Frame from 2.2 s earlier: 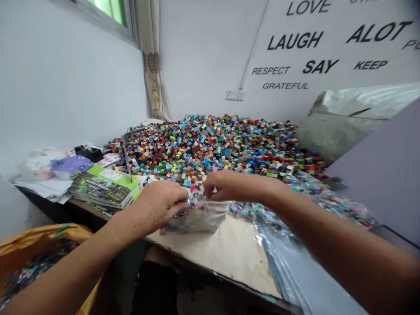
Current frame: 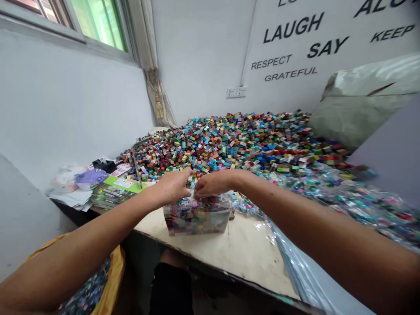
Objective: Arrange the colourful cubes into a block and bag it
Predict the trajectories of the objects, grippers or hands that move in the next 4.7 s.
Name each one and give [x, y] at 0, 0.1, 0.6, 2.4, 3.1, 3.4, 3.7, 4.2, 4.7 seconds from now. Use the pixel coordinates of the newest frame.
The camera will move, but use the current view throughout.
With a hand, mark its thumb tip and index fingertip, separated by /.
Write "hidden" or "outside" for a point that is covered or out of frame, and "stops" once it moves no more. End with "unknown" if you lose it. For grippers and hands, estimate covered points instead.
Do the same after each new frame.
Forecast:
left hand: [186, 191]/[191, 182] [185, 194]/[190, 188] [195, 186]/[196, 188] [189, 189]/[191, 191] [189, 188]/[191, 192] [188, 189]/[189, 192] [189, 190]/[190, 193] [194, 192]/[193, 195] [171, 195]/[173, 189]
right hand: [201, 196]/[204, 205] [200, 197]/[204, 205] [203, 200]/[198, 205] [205, 187]/[201, 194] [213, 198]/[216, 199] [204, 196]/[200, 200] [199, 198]/[198, 201] [202, 200]/[203, 193] [200, 195]/[207, 196]

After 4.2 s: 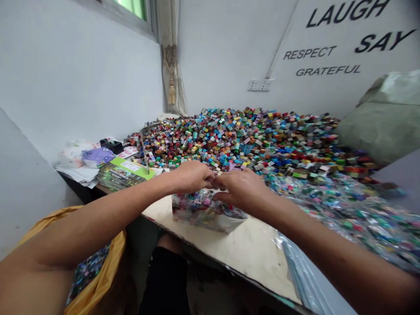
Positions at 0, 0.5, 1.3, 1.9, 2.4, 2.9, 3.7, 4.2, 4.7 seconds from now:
left hand: [211, 185]/[208, 187] [186, 185]/[188, 179] [188, 196]/[200, 182] [188, 188]/[187, 188] [187, 188]/[183, 193] [198, 187]/[197, 187] [191, 200]/[191, 174] [197, 191]/[196, 187] [203, 193]/[201, 198]
right hand: [217, 194]/[219, 188] [215, 189]/[222, 191] [216, 186]/[219, 189] [216, 188]/[217, 192] [216, 188]/[218, 191] [217, 189]/[218, 191] [209, 189]/[207, 193] [207, 189]/[206, 193] [252, 194]/[251, 167]

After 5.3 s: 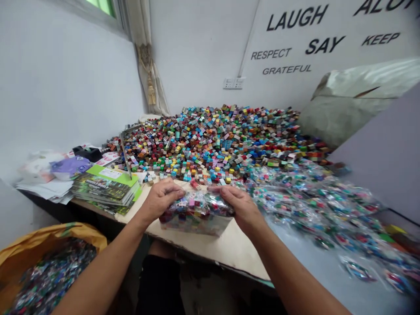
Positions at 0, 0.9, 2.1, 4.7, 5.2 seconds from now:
clear plastic bag with a block of colourful cubes: [197, 213] [195, 216] outside outside hidden
left hand: [184, 191]/[183, 197] [186, 187]/[189, 190] [175, 293]/[169, 276] unknown
right hand: [222, 188]/[211, 188] [210, 194]/[206, 196] [189, 269]/[180, 248] unknown

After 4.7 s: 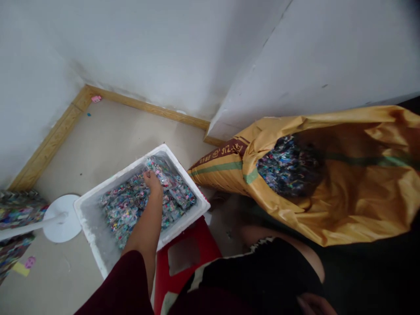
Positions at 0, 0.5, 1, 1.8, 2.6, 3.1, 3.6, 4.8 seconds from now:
clear plastic bag with a block of colourful cubes: [157, 173] [157, 172] [192, 217] [229, 255] [210, 230] [210, 231] [209, 227] [216, 257]
left hand: [151, 168]/[148, 168] [150, 169]/[150, 168] [182, 223]/[183, 224] [233, 250]/[228, 237] unknown

